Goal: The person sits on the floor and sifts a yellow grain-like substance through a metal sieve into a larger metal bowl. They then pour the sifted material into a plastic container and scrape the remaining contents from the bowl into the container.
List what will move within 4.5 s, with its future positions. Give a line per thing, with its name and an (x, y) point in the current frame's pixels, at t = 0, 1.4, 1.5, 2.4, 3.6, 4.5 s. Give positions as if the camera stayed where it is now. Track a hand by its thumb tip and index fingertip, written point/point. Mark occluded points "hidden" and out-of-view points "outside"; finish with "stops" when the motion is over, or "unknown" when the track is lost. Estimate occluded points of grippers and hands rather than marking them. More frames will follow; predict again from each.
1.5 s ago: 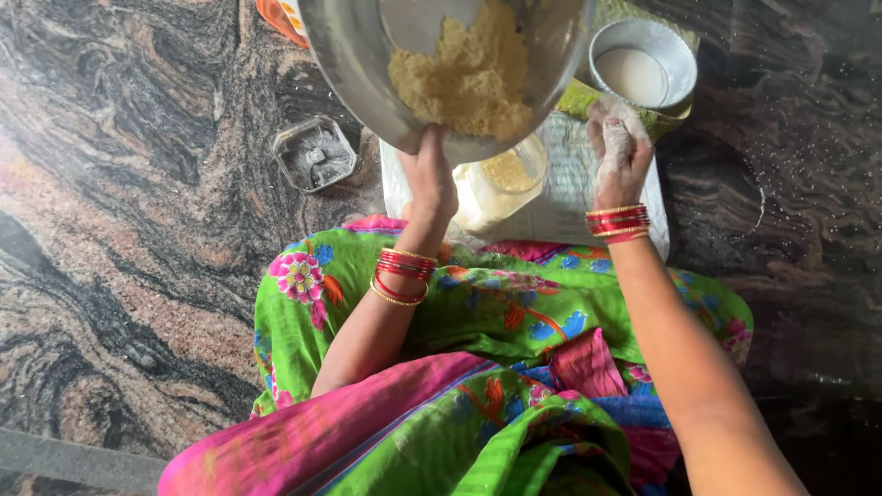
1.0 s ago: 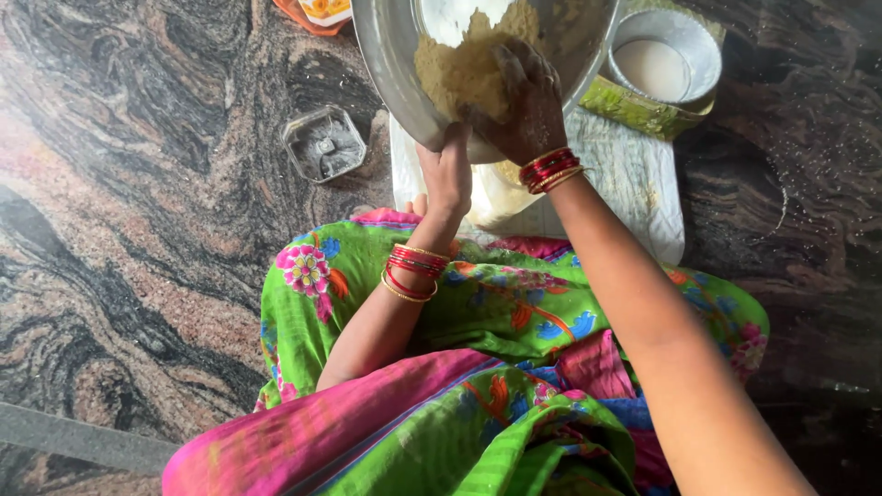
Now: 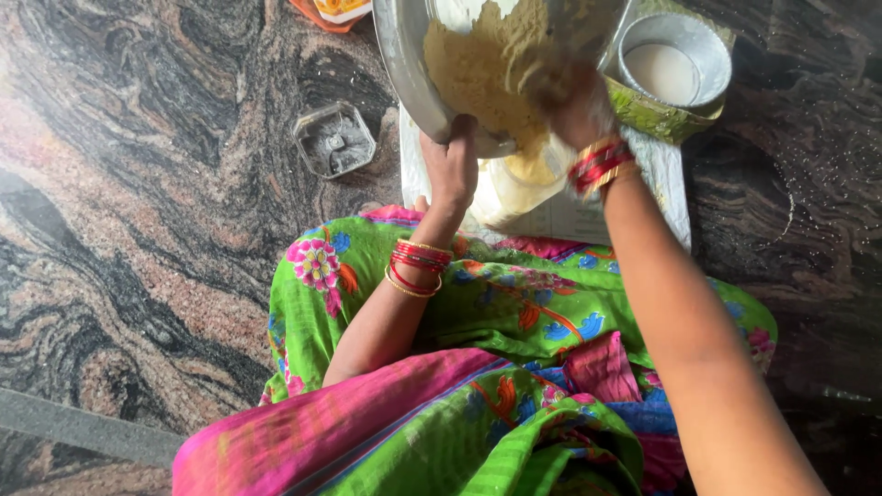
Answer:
right hand: (532, 93)/(535, 63) (497, 113)/(504, 91) (502, 116)/(508, 90) (459, 98)/(462, 59) (481, 101)/(498, 61) (528, 108)/(527, 87)

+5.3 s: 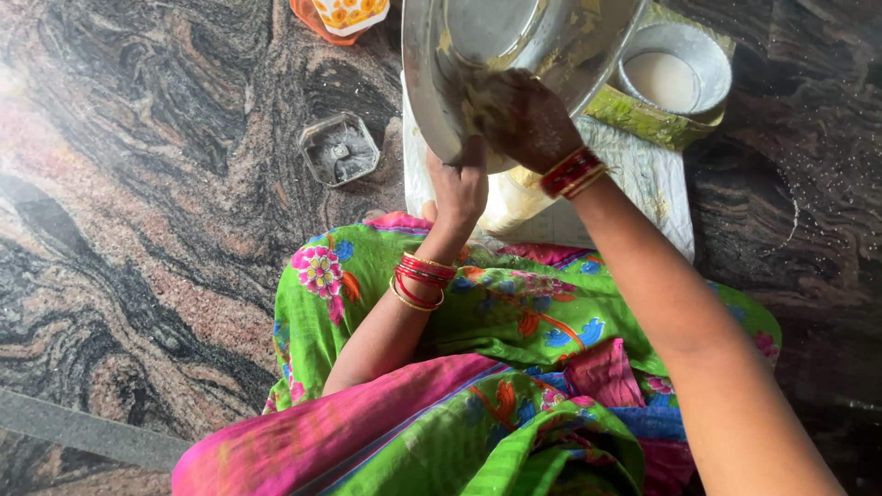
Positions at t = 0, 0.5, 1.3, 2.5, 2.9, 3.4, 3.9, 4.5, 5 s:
large steel bowl: (513, 52) (517, 56) (517, 57) (529, 55) (534, 57) (528, 55) (531, 51) (530, 62) (548, 61)
left hand: (475, 137)/(473, 123) (476, 142)/(476, 136) (474, 143)/(473, 133) (481, 143)/(484, 137) (485, 143)/(486, 135) (481, 141)/(483, 134) (480, 143)/(484, 132) (482, 144)/(489, 141) (490, 149)/(490, 136)
right hand: (475, 123)/(469, 103) (556, 4)/(556, 2) (525, 70)/(520, 43) (511, 125)/(513, 106) (552, 64)/(549, 47) (527, 132)/(525, 124) (525, 127)/(515, 102) (544, 83)/(521, 57) (494, 135)/(489, 118)

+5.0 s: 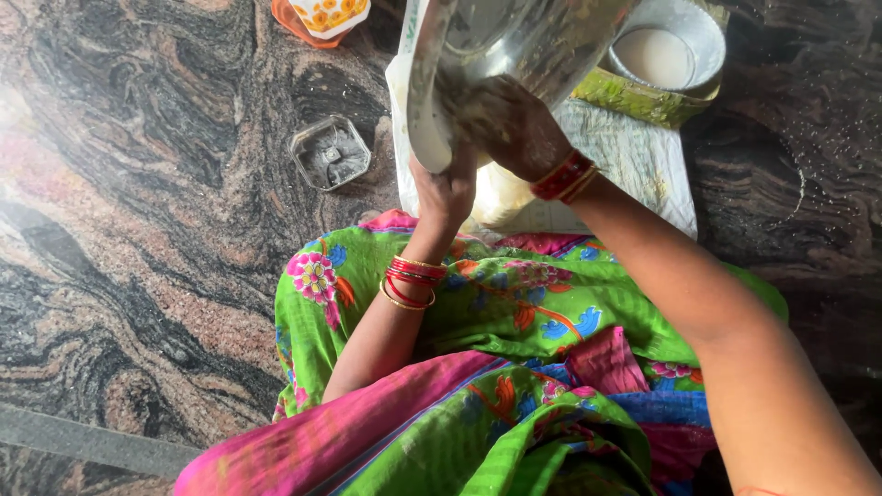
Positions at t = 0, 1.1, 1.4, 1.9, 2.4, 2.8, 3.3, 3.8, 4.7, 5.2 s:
large steel bowl: (513, 50) outside outside outside outside outside (684, 84) (802, 180) (768, 165) (768, 165)
yellow round jar lid: hidden hidden hidden hidden (837, 332) (837, 332) hidden hidden hidden (737, 259)
left hand: (464, 143)/(462, 130) (463, 139)/(464, 141) (467, 142)/(469, 142) (467, 144)/(451, 104) (483, 142)/(450, 88) (499, 139)/(464, 79) (612, 213)/(583, 146) (615, 250)/(624, 205) (507, 210)/(441, 122) (504, 212)/(445, 123)
right hand: (468, 129)/(462, 111) (522, 148)/(496, 115) (536, 80)/(542, 26) (557, 139)/(554, 125) (588, 84)/(608, 56) (585, 96)/(575, 82) (741, 161)/(733, 161) (769, 226)/(761, 248) (723, 307)/(745, 285) (712, 280)/(755, 234)

